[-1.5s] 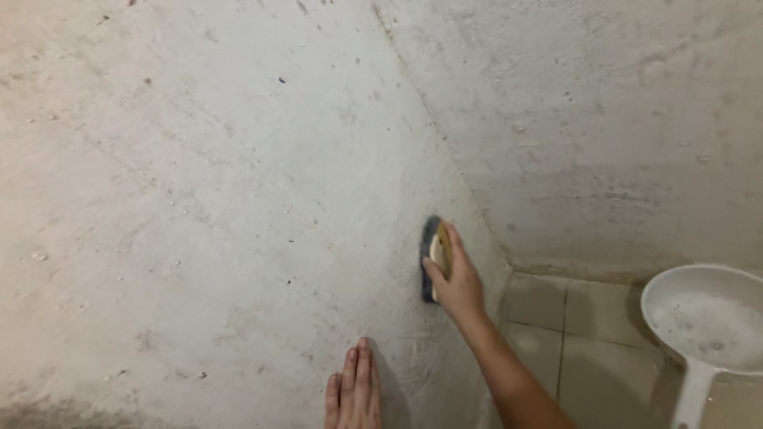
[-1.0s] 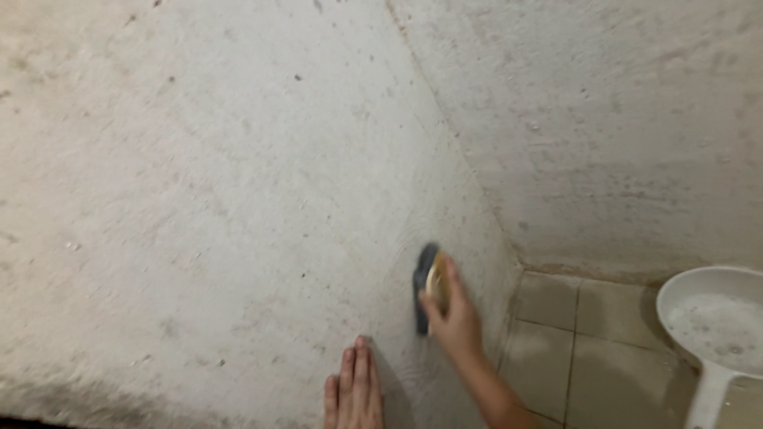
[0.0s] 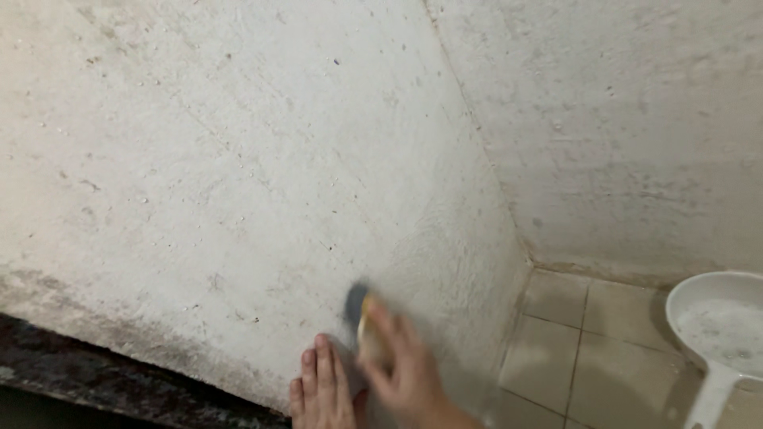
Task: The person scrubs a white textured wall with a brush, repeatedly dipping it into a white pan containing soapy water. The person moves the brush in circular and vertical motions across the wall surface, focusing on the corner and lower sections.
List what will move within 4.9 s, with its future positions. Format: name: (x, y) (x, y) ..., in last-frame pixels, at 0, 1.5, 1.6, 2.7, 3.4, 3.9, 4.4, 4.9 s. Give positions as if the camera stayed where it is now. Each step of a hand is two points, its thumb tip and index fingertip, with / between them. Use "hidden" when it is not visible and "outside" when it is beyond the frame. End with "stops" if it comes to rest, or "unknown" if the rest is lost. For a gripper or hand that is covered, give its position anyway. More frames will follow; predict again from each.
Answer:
yellow scrub brush with dark bristles: (367, 325) (679, 351) (677, 354) (449, 236) (335, 308) (350, 287) (374, 292) (369, 297)
left hand: (352, 378)/(324, 342) (614, 394)/(624, 358) (611, 397)/(619, 358) (408, 388)/(396, 344) (313, 387)/(284, 353) (283, 398)/(264, 361) (261, 413)/(244, 371) (268, 402)/(238, 376)
right hand: (364, 353)/(378, 300) (674, 348)/(695, 362) (672, 352)/(694, 364) (439, 249)/(469, 203) (341, 347)/(350, 297) (349, 318)/(362, 269) (366, 314)/(381, 265) (366, 325)/(379, 262)

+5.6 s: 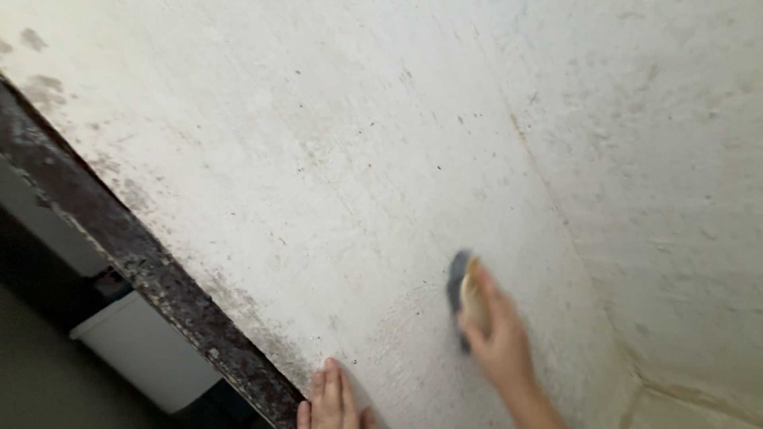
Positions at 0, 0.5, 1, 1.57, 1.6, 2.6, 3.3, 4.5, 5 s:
yellow scrub brush with dark bristles: (469, 298) (406, 321) (402, 320) (363, 365) (373, 358) (410, 300) (404, 324) (497, 242) (557, 270)
left hand: (361, 408)/(337, 373) (344, 388)/(318, 367) (343, 390)/(311, 364) (350, 396)/(319, 365) (350, 396)/(319, 365) (376, 381)/(338, 348) (383, 380)/(346, 343) (426, 357)/(403, 328) (438, 347)/(419, 319)
right hand: (456, 322)/(470, 269) (418, 346)/(424, 300) (409, 347)/(409, 291) (377, 391)/(360, 334) (387, 388)/(374, 329) (417, 333)/(425, 279) (408, 351)/(418, 296) (492, 257)/(513, 216) (544, 272)/(569, 247)

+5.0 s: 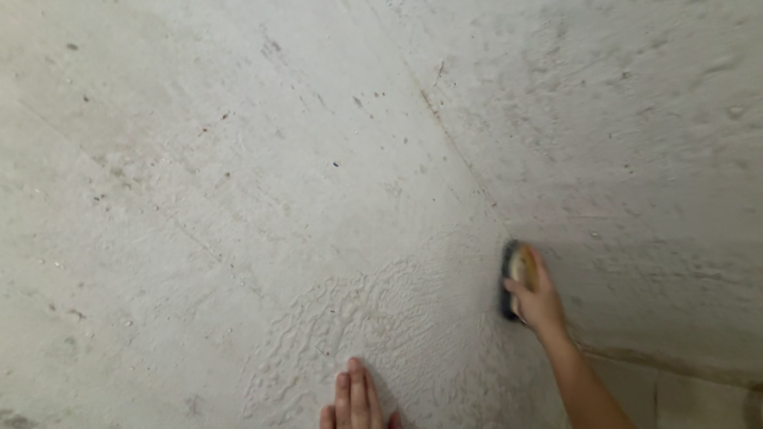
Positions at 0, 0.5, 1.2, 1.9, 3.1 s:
yellow scrub brush with dark bristles: (516, 278) (513, 285) (511, 319) (466, 294) (511, 377)
left hand: (385, 408)/(358, 375) (394, 408)/(364, 375) (390, 412)/(364, 372) (385, 413)/(362, 373) (420, 427)/(405, 374)
right hand: (501, 282)/(526, 247) (497, 287)/(526, 252) (498, 321)/(523, 292) (453, 307)/(484, 268) (513, 378)/(530, 336)

